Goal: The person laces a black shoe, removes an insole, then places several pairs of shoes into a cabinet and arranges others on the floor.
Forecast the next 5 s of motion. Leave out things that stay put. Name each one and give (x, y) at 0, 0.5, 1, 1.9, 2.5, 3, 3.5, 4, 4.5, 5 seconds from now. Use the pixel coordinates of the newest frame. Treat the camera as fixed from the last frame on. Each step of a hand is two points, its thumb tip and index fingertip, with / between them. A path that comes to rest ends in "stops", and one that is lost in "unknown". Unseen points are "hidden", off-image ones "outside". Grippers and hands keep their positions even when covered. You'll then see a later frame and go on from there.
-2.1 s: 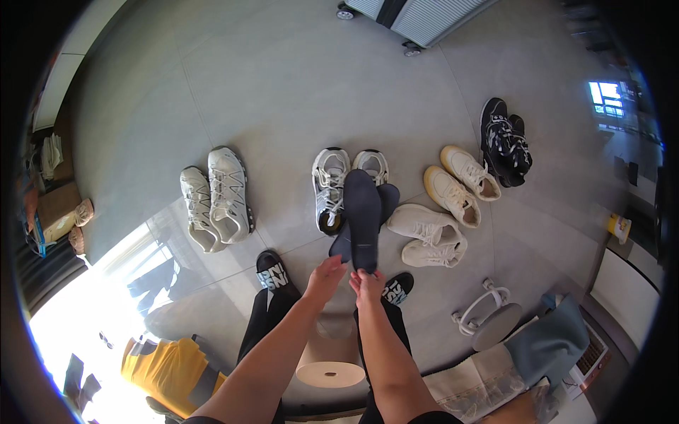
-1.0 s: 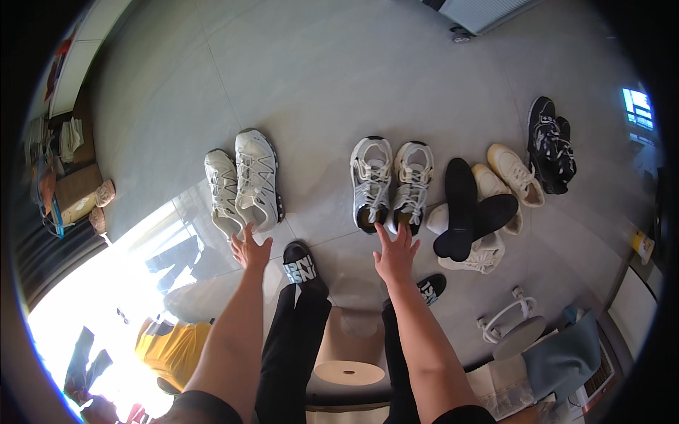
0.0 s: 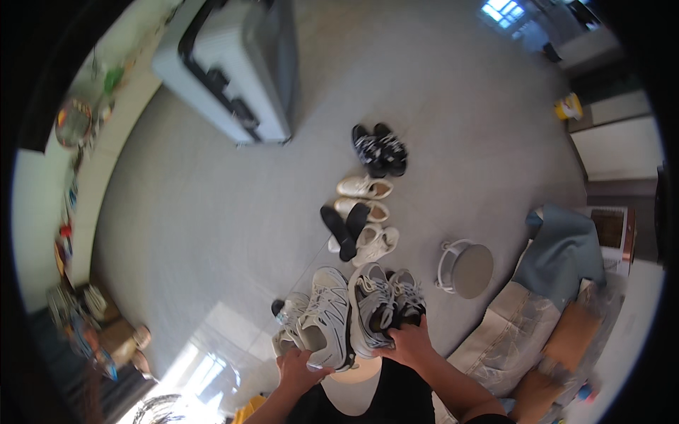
white trail sneaker: (291, 323) (526, 211) (560, 72) (548, 8) (567, 19) (584, 40) (605, 68) (617, 94) (624, 114) (630, 135)
white trail sneaker: (327, 316) (550, 219) (576, 98) (557, 21) (574, 29) (587, 47) (608, 75) (617, 100) (624, 119) (629, 140)
gray and silver running shoe: (371, 307) (557, 228) (583, 132) (570, 45) (583, 55) (593, 61) (608, 84) (615, 106) (622, 124) (628, 146)
gray and silver running shoe: (406, 302) (616, 228) (617, 131) (586, 48) (593, 57) (601, 63) (613, 84) (619, 105) (626, 126) (631, 147)
left hand: (332, 371)/(313, 354) (503, 299)/(493, 276) (563, 129)/(544, 112) (551, 24)/(541, 18) (566, 27)/(561, 23) (581, 46)/(576, 42) (601, 73)/(598, 70) (610, 96)/(609, 96) (617, 114)/(615, 113) (624, 135)/(622, 136)
right hand: (376, 351)/(390, 336) (534, 282)/(538, 272) (581, 163)/(577, 173) (574, 55)/(572, 64) (582, 57)/(582, 66) (592, 62)/(592, 69) (605, 82)/(606, 88) (612, 102)/(612, 109) (619, 121)/(618, 126) (624, 143)/(624, 146)

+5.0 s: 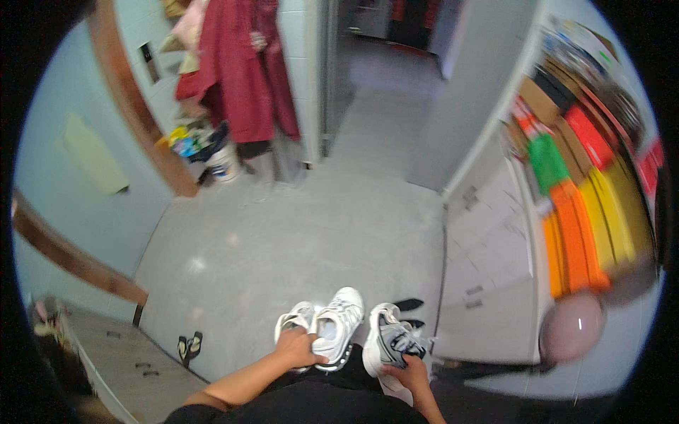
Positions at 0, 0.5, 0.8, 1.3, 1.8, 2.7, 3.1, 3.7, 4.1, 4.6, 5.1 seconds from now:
white trail sneaker: (295, 321) (357, 339) (428, 332) (438, 302) (397, 299) (399, 284) (399, 284) (399, 284) (396, 292) (390, 298) (387, 301)
white trail sneaker: (337, 326) (367, 304) (389, 303) (396, 296) (368, 299) (383, 279) (383, 279) (383, 279) (383, 279) (367, 292) (364, 284)
gray and silver running shoe: (385, 339) (399, 275) (402, 261) (378, 267) (348, 285) (356, 274) stops
gray and silver running shoe: (407, 350) (415, 254) (391, 235) (350, 252) (326, 276) (330, 269) stops
gray wood-grain cabinet door: (143, 387) (143, 387) (143, 387) (143, 387) (143, 387) outside (498, 370) (487, 368) (477, 373) stops
gray wood-grain cabinet door: (127, 357) (127, 357) (127, 357) (127, 357) (127, 357) (251, 369) (214, 292) (217, 282) (251, 291) stops
left hand: (324, 360)/(311, 341) (395, 322)/(371, 323) (420, 291)/(400, 309) (409, 274)/(406, 290) (379, 271)/(381, 278) (372, 335)/(387, 351) (460, 327)/(470, 333) (469, 313)/(477, 314) (389, 271)/(392, 279) (387, 266)/(389, 271) (399, 275)/(396, 285)
right hand: (379, 368)/(399, 367) (425, 283)/(423, 264) (422, 252)/(403, 241) (380, 247)/(363, 252) (350, 262)/(342, 264) (337, 338)/(313, 340) (265, 274)/(244, 264) (256, 248)/(245, 244) (349, 303)/(347, 309) (365, 265)/(367, 270) (361, 265)/(354, 278)

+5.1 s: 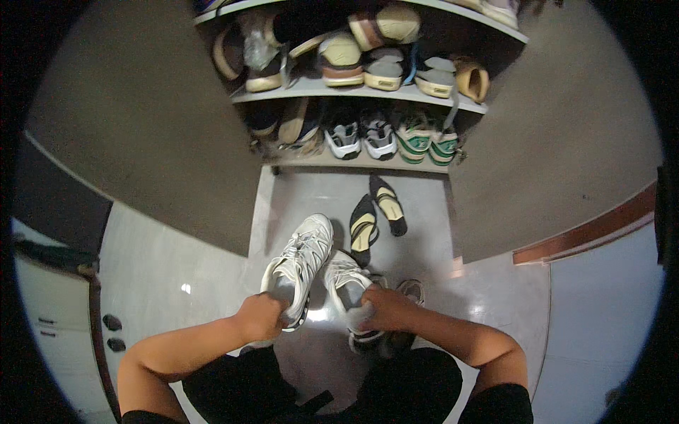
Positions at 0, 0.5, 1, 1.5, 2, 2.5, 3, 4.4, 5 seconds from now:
white trail sneaker: (298, 270) (396, 162) (408, 123) stops
white trail sneaker: (351, 290) (446, 171) (446, 127) stops
gray and silver running shoe: (368, 335) (368, 335) (368, 335) (368, 335) (368, 335) (368, 335) (368, 304) (456, 48) (442, 37)
gray and silver running shoe: (407, 300) (407, 300) (407, 300) (407, 300) (407, 300) (407, 300) (403, 311) (481, 58) (480, 49)
left hand: (283, 325)/(285, 307) (385, 219)/(378, 205) (416, 145)/(408, 132) (409, 128)/(385, 111) (409, 144)/(393, 134) (354, 363)/(357, 352) (373, 339)/(372, 326) (443, 40)/(437, 28) (435, 64)/(433, 35)
right hand: (360, 331)/(365, 306) (437, 231)/(450, 214) (440, 145)/(449, 131) (441, 133)/(461, 126) (430, 150)/(446, 137) (399, 362)/(400, 357) (402, 342)/(396, 327) (493, 62)/(497, 41) (452, 97)/(470, 70)

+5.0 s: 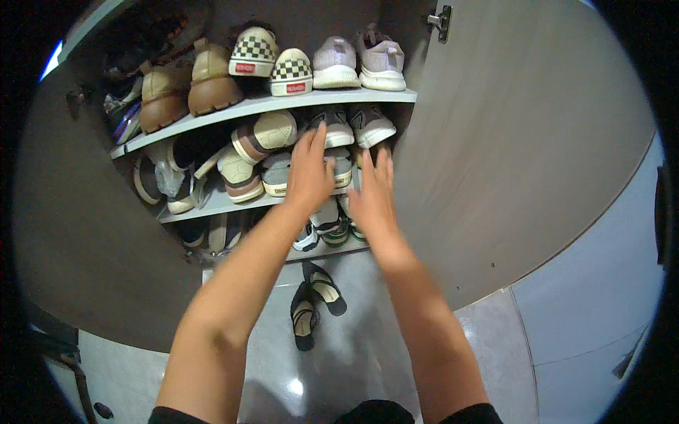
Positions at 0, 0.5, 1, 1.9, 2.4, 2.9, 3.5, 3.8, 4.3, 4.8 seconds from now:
gray wood-grain cabinet door: (95, 233) (81, 219) (124, 155) (85, 207) (90, 237) (113, 243) (44, 134) (47, 115) (38, 139) (38, 134)
gray wood-grain cabinet door: (509, 154) (500, 155) (387, 138) (494, 153) (497, 153) (481, 187) outside outside outside outside
left hand: (330, 160)/(324, 129) (77, 302)/(66, 291) (184, 298)/(146, 265) (118, 319)/(110, 304) (113, 339)/(107, 328) (141, 356)/(133, 333) unknown
right hand: (355, 188)/(369, 154) (511, 266)/(520, 252) (334, 262)/(374, 221) (503, 269)/(503, 246) (497, 281)/(507, 271) (476, 294)/(468, 287) (613, 57)/(617, 68) (577, 25)/(586, 37) (244, 14)/outside outside

